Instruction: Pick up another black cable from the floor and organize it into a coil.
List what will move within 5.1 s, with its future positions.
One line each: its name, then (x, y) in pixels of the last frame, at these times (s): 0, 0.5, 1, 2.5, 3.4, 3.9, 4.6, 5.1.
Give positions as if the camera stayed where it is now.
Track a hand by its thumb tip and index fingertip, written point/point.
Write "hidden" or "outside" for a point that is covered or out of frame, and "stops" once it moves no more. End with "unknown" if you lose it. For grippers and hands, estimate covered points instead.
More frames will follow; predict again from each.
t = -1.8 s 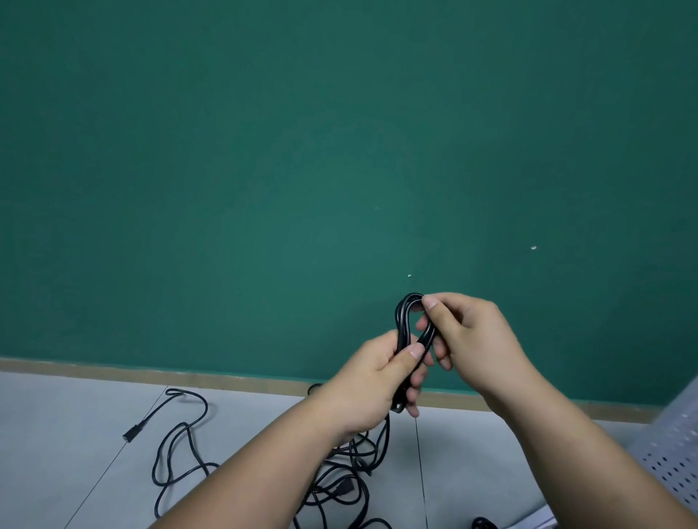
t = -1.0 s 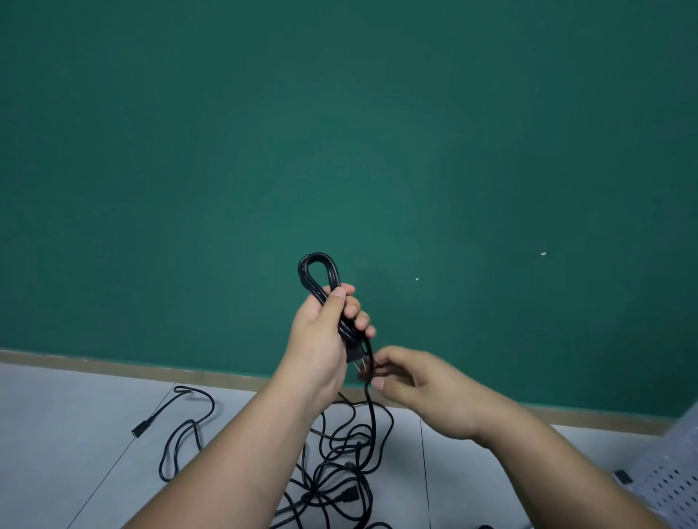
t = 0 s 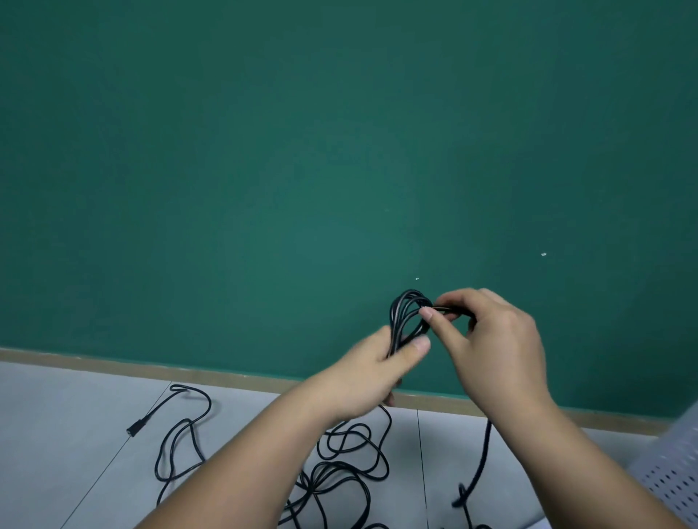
black power cable: (404, 327) (392, 327) (403, 334) (424, 349) (417, 347) (402, 337) (310, 300) (348, 298)
left hand: (423, 337)/(417, 354) (406, 330)/(400, 356) (417, 336)/(419, 360) (434, 362)/(417, 354) (435, 357)/(436, 374) (414, 335)/(426, 352) (311, 283)/(324, 289) (356, 297)/(361, 316)
right hand: (427, 308)/(438, 307) (439, 309)/(434, 306) (440, 302)/(436, 301) (418, 309)/(448, 344) (415, 299)/(432, 323) (430, 299)/(406, 289) (365, 362)/(355, 373) (386, 346)/(384, 341)

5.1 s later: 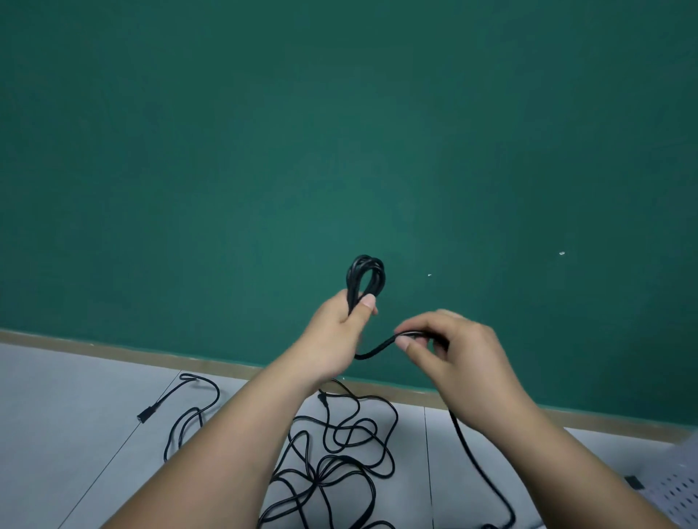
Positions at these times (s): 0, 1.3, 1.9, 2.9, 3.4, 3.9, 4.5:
black power cable: (362, 292) (415, 340) (421, 343) (341, 286) (407, 332) (392, 318) (424, 358)
left hand: (370, 292)/(375, 312) (426, 345)/(440, 353) (431, 349)/(442, 355) (355, 291)/(356, 298) (437, 327)/(423, 356) (409, 320)/(410, 341) (438, 385)/(418, 390)
right hand: (400, 342)/(399, 337) (446, 303)/(448, 309) (445, 308)/(442, 304) (399, 367)/(389, 358) (409, 353)/(440, 328) (436, 334)/(433, 331) (445, 326)/(436, 327)

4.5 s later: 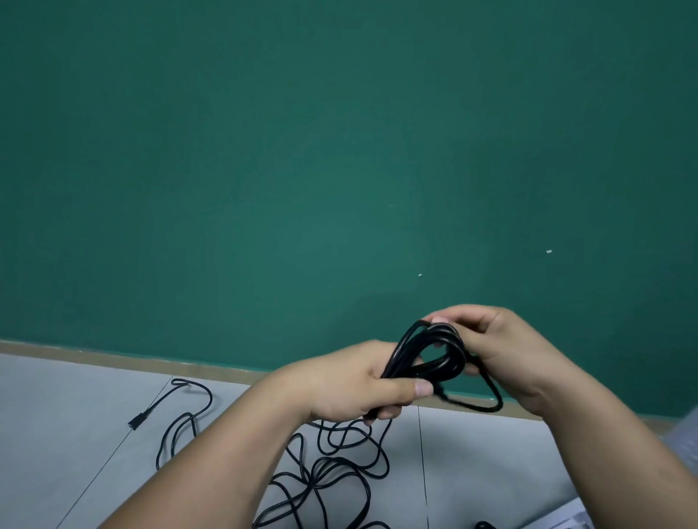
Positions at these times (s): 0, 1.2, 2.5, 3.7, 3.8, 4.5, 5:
black power cable: (412, 358) (426, 358) (388, 350) (384, 304) (376, 300) (380, 301) (378, 291)
left hand: (425, 384)/(406, 390) (438, 384)/(432, 367) (382, 366)/(373, 356) (387, 308)/(382, 310) (380, 304)/(377, 302) (385, 304)/(383, 294) (378, 296)/(376, 287)
right hand: (433, 325)/(424, 327) (436, 345)/(431, 354) (400, 363)/(412, 367) (400, 324)/(402, 328) (406, 329)/(401, 327) (401, 318)/(410, 321) (394, 307)/(384, 326)

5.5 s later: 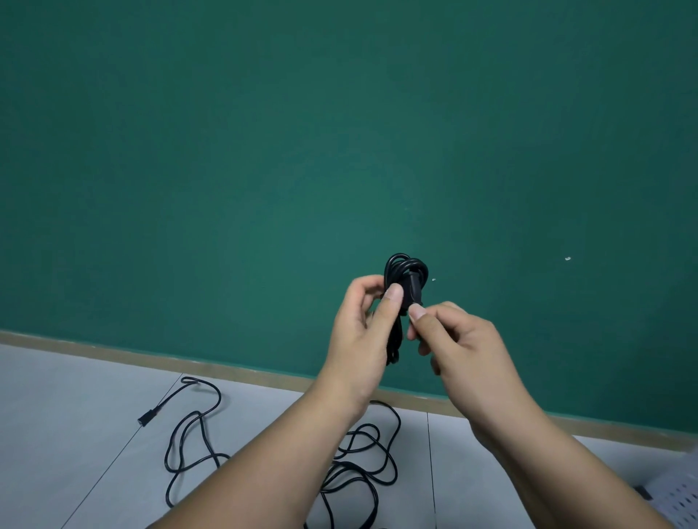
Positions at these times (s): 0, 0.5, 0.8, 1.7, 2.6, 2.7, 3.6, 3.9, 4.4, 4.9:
black power cable: (401, 294) (409, 302) (420, 313) (423, 323) (428, 325) (424, 325) (426, 325) (421, 326) (428, 327) (406, 341)
left hand: (397, 290)/(396, 286) (417, 301)/(407, 291) (426, 313)/(418, 304) (426, 318)/(418, 313) (456, 340)/(431, 306) (444, 330)/(427, 302) (415, 302)/(427, 296) (426, 309)/(424, 307) (426, 314)/(428, 323) (399, 321)/(405, 329)
right hand: (414, 306)/(412, 341) (434, 307)/(433, 278) (442, 306)/(438, 294) (433, 311)/(432, 302) (440, 303)/(445, 298) (439, 310)/(442, 297) (430, 311)/(438, 315) (422, 317)/(423, 319) (437, 337)/(427, 340) (414, 357)/(414, 375)

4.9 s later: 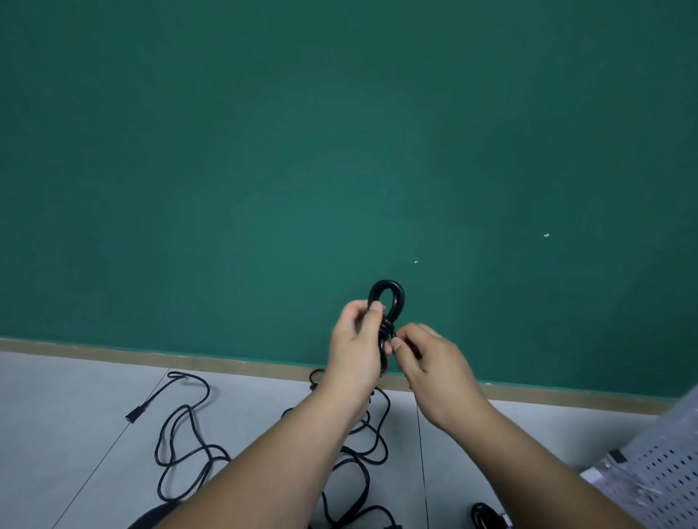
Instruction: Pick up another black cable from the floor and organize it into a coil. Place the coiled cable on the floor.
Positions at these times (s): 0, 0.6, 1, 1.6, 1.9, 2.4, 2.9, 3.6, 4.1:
black power cable: (385, 324) (435, 357) (494, 493) outside outside outside (453, 525) hidden hidden
black power cable: (358, 447) (358, 447) (358, 447) (358, 447) (358, 447) (358, 447) (395, 478) (287, 485) (317, 168)
left hand: (378, 304)/(385, 312) (424, 335)/(429, 353) (488, 477)/(505, 493) outside outside outside outside (291, 440)/(292, 440) (238, 224)/(257, 231)
right hand: (394, 339)/(394, 357) (454, 356)/(447, 348) (494, 502)/(480, 478) outside outside outside outside (319, 443)/(319, 442) (308, 164)/(304, 173)

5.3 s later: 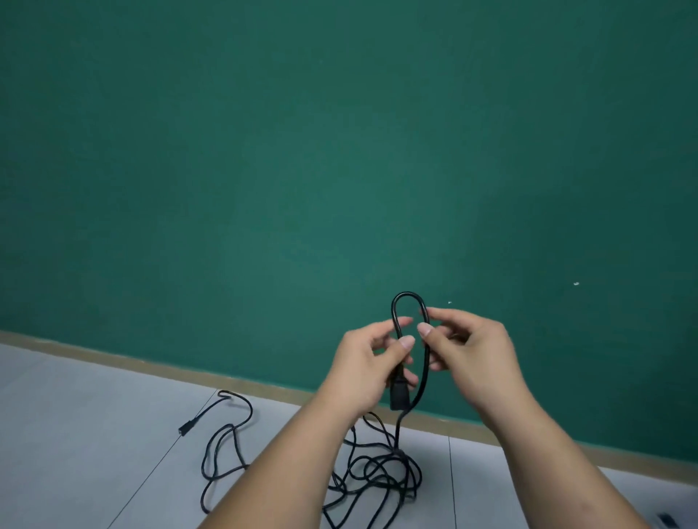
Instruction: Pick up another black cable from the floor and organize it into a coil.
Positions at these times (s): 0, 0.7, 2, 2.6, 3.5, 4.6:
black power cable: (412, 349) (407, 370) (373, 342) (372, 345) (403, 329) (438, 356)
left hand: (407, 338)/(409, 320) (411, 362)/(417, 384) (369, 312)/(382, 316) (360, 323)/(379, 323) (396, 345)/(413, 343) (439, 366)/(443, 375)
right hand: (420, 328)/(422, 313) (414, 343)/(411, 340) (406, 349)/(382, 376) (418, 348)/(414, 334) (446, 331)/(434, 328) (432, 325)/(444, 346)

